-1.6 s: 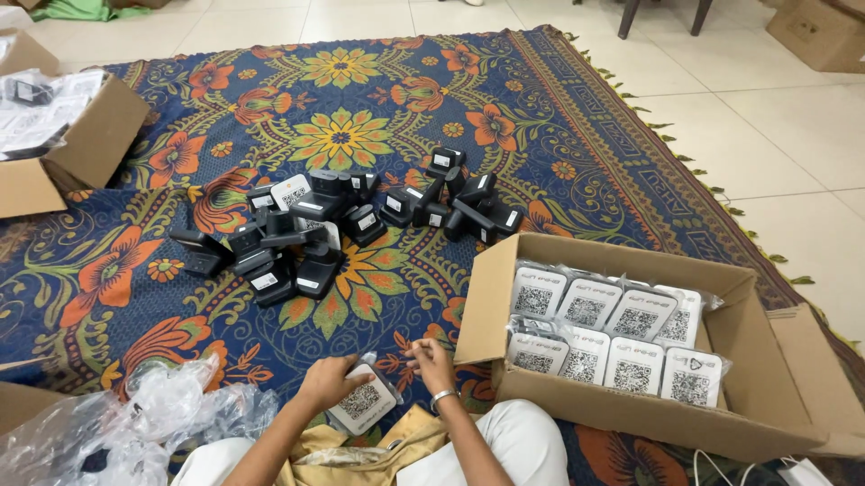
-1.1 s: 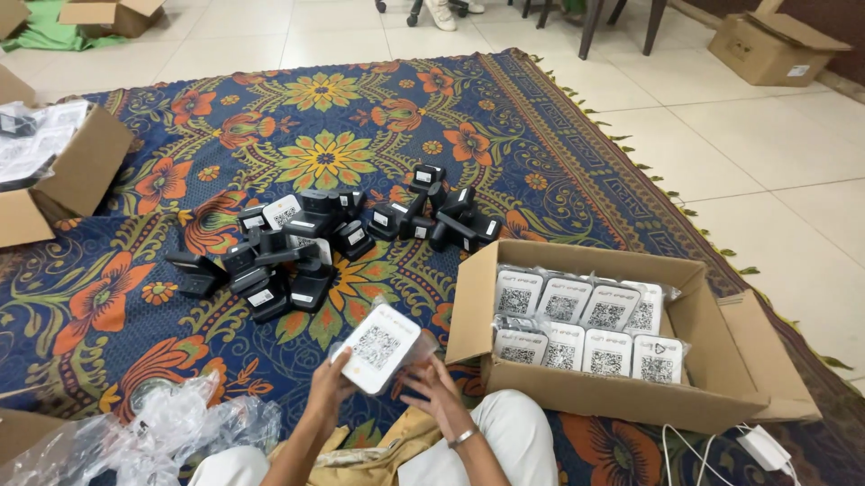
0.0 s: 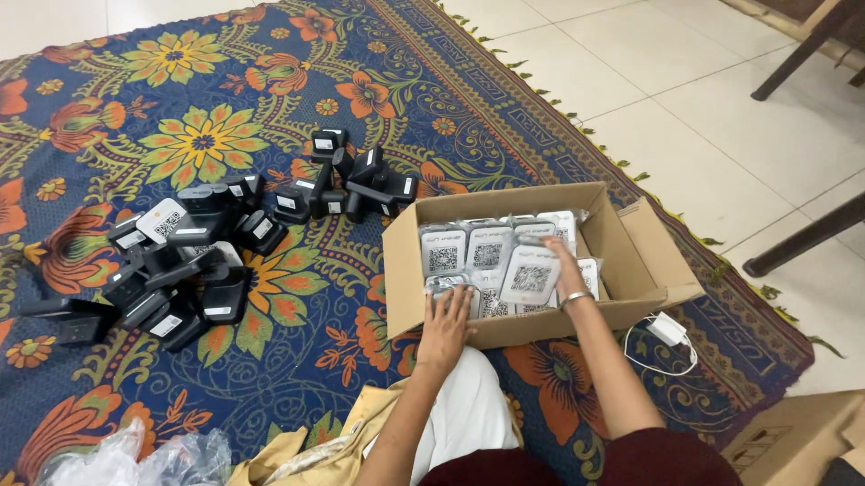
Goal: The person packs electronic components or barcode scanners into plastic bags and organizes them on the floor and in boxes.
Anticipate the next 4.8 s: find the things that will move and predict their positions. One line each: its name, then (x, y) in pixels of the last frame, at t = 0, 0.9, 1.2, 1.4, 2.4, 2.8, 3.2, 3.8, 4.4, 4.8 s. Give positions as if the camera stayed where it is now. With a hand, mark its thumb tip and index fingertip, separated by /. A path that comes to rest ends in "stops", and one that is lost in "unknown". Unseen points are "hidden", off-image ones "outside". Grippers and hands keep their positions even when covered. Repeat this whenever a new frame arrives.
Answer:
white QR code device in a plastic bag: (530, 275) (509, 297) (503, 318) stops
clear plastic bag: (193, 456) (193, 456) (193, 456) (193, 456) (314, 362) (294, 349) (290, 357) (334, 370) (338, 384) (341, 401)
left hand: (475, 329)/(469, 287) (444, 339)/(461, 307) (365, 365)/(372, 337) (254, 400)/(248, 374) (273, 385)/(272, 368) (274, 381)/(263, 366) (249, 386)/(247, 370) (271, 393)/(294, 388) (275, 394)/(299, 390) (287, 386)/(322, 393)
right hand: (549, 242)/(540, 239) (487, 301)/(509, 272) (394, 359)/(422, 325) (301, 419)/(318, 373) (277, 464)/(268, 430) (291, 459)/(291, 422) (312, 459)/(312, 431) (355, 391)/(377, 363) (337, 403)/(346, 390) (324, 437)/(322, 407)

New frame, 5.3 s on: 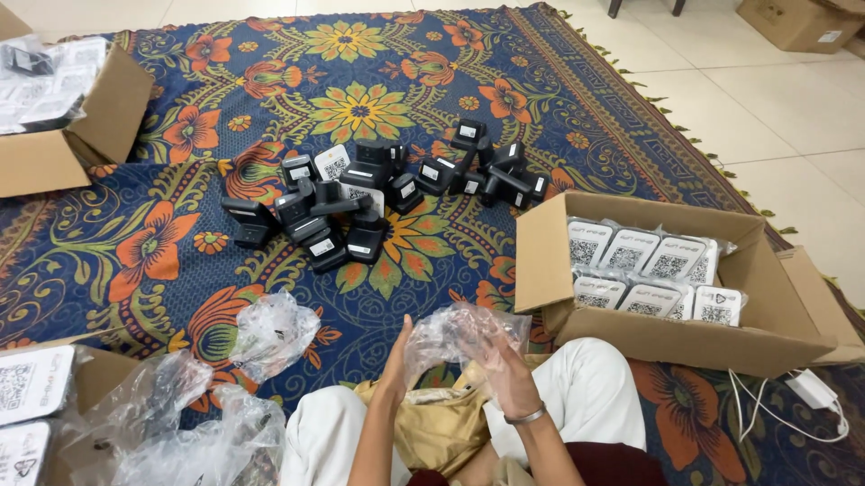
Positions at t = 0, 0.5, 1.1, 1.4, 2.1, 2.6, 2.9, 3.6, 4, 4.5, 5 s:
clear plastic bag: (464, 340) (455, 340) (457, 373) (461, 373) (461, 377) (467, 372) (465, 366) (482, 351) (496, 356) (498, 353) (481, 364)
left hand: (408, 318)/(435, 328) (414, 330)/(426, 325) (441, 343)/(448, 343) (426, 325)/(443, 338) (422, 323)/(442, 328) (439, 342)/(448, 349) (419, 330)/(431, 334) (434, 337)/(434, 319) (448, 339)/(446, 320) (434, 338)/(436, 335) (439, 338)/(447, 333)
right hand: (501, 340)/(480, 316) (552, 322)/(475, 306) (458, 378)/(441, 357) (452, 360)/(448, 325) (445, 372)/(470, 325) (446, 366)/(469, 322) (466, 353)/(431, 364) (488, 343)/(460, 327) (482, 351)/(493, 314) (543, 335)/(502, 305) (496, 352)/(460, 335)

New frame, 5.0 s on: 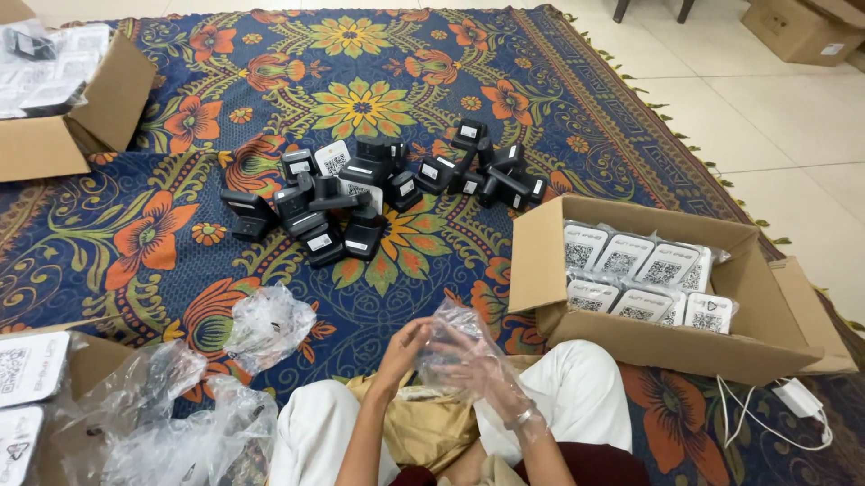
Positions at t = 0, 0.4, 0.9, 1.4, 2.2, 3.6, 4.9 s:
black device with white QR code face: (503, 186) (503, 186) (503, 186) (503, 186) (503, 186) (491, 193) (499, 270)
clear plastic bag: (466, 354) (452, 346) (456, 318) (480, 280) (473, 277) (464, 235) (350, 289)
left hand: (428, 328)/(437, 324) (410, 322)/(419, 322) (396, 285)/(422, 295) (423, 237)/(428, 243) (536, 282)/(499, 249) (462, 236)/(470, 217) (384, 304)/(389, 258)
right hand: (482, 342)/(448, 325) (458, 345)/(447, 329) (489, 345)/(482, 296) (551, 316)/(552, 263) (499, 319)/(533, 244) (516, 188)/(523, 198) (528, 303)/(512, 286)

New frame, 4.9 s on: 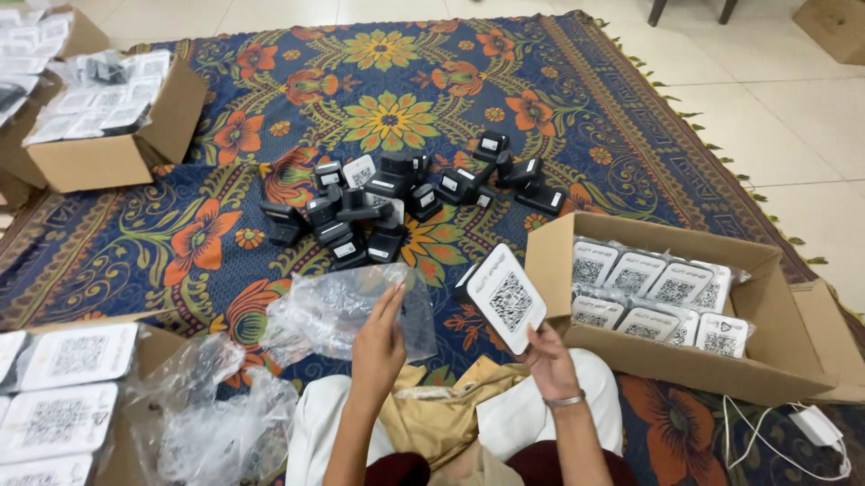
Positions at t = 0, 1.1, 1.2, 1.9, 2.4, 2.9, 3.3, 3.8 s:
black device with white QR code face: (504, 297) (469, 353) (453, 350) (430, 357) (435, 363) (435, 363) (431, 362) (427, 378)
clear plastic bag: (362, 313) (411, 340) (428, 344) (431, 339) (437, 341) (440, 338) (433, 344) (429, 366)
left hand: (393, 327)/(398, 286) (459, 373)/(481, 330) (482, 382)/(495, 340) (433, 333)/(415, 295) (415, 313)/(423, 305) (396, 311)/(386, 277) (417, 311)/(425, 307) (429, 335)/(431, 331)
right hand: (530, 330)/(518, 312) (503, 366)/(498, 346) (494, 366)/(490, 352) (436, 327)/(436, 316) (483, 348)/(458, 335) (486, 313)/(498, 280) (462, 331)/(458, 325) (440, 338)/(431, 333)

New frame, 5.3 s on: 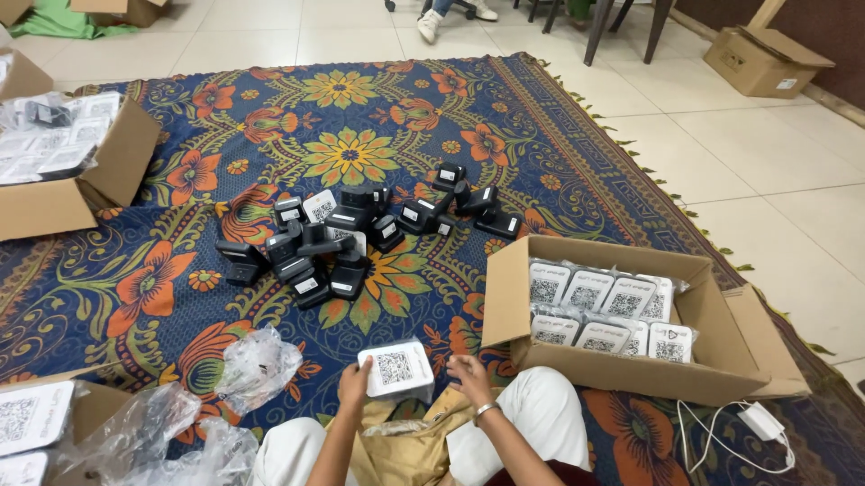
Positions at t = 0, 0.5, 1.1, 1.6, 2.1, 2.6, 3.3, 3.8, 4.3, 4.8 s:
black device with white QR code face: (396, 369) (446, 318) (737, 395) (711, 329) (650, 334) (656, 338) stops
clear plastic bag: (397, 371) (446, 320) (735, 390) (708, 327) (648, 332) (654, 336) stops
clear plastic bag with recycling mark: (258, 367) (258, 367) (258, 367) (258, 367) (258, 367) (258, 367) (258, 367) (258, 367) (285, 349) (442, 349)
small crumpled clear plastic bag: hidden hidden hidden hidden hidden hidden hidden hidden (314, 338) (320, 308)
left hand: (374, 359)/(367, 366) (440, 348)/(442, 339) (677, 411)/(683, 380) (617, 360)/(645, 328) (618, 362)/(639, 324) (602, 374)/(627, 343) (432, 346)/(431, 313) (321, 381)/(300, 355) (304, 363)/(289, 352) (421, 356)/(422, 347)
right hand: (453, 358)/(453, 357) (485, 353)/(495, 331) (807, 408)/(744, 375) (738, 309)/(724, 306) (644, 326)/(643, 324) (649, 349)/(667, 330) (444, 348)/(458, 324) (368, 438)/(360, 391) (389, 442)/(376, 402) (438, 388)/(438, 386)

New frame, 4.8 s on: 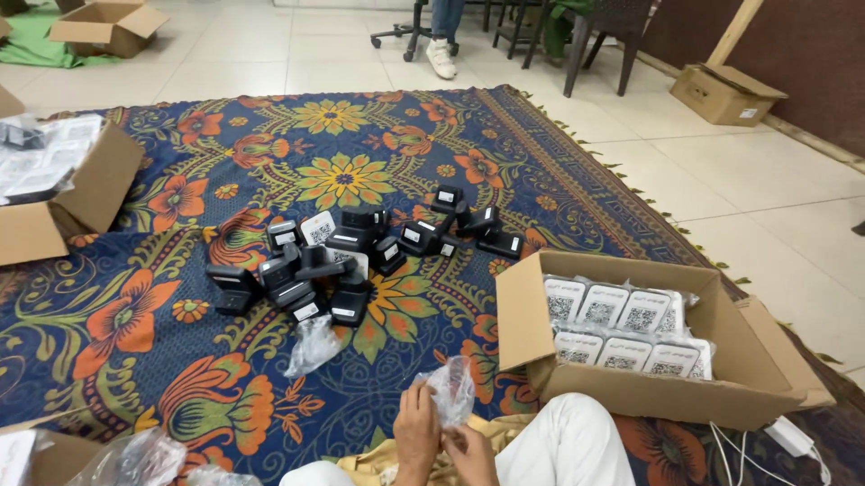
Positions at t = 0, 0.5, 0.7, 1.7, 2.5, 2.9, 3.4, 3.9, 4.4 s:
clear plastic bag with recycling mark: (447, 392) (432, 407) (431, 398) (400, 404) (448, 388) (459, 409) (439, 430) (449, 430) (414, 387)
left hand: (429, 402)/(430, 392) (433, 413)/(434, 390) (445, 419)/(451, 397) (459, 422)/(471, 399) (415, 406)/(392, 374) (394, 386)/(390, 372) (400, 395)/(406, 391) (396, 399)/(415, 402) (344, 389)/(350, 398)
right hand: (446, 437)/(445, 433) (467, 431)/(461, 410) (471, 428)/(465, 405) (449, 417)/(439, 413) (429, 404)/(426, 340) (429, 451)/(423, 357) (429, 446)/(423, 383) (413, 428)/(407, 380) (452, 418)/(448, 346)

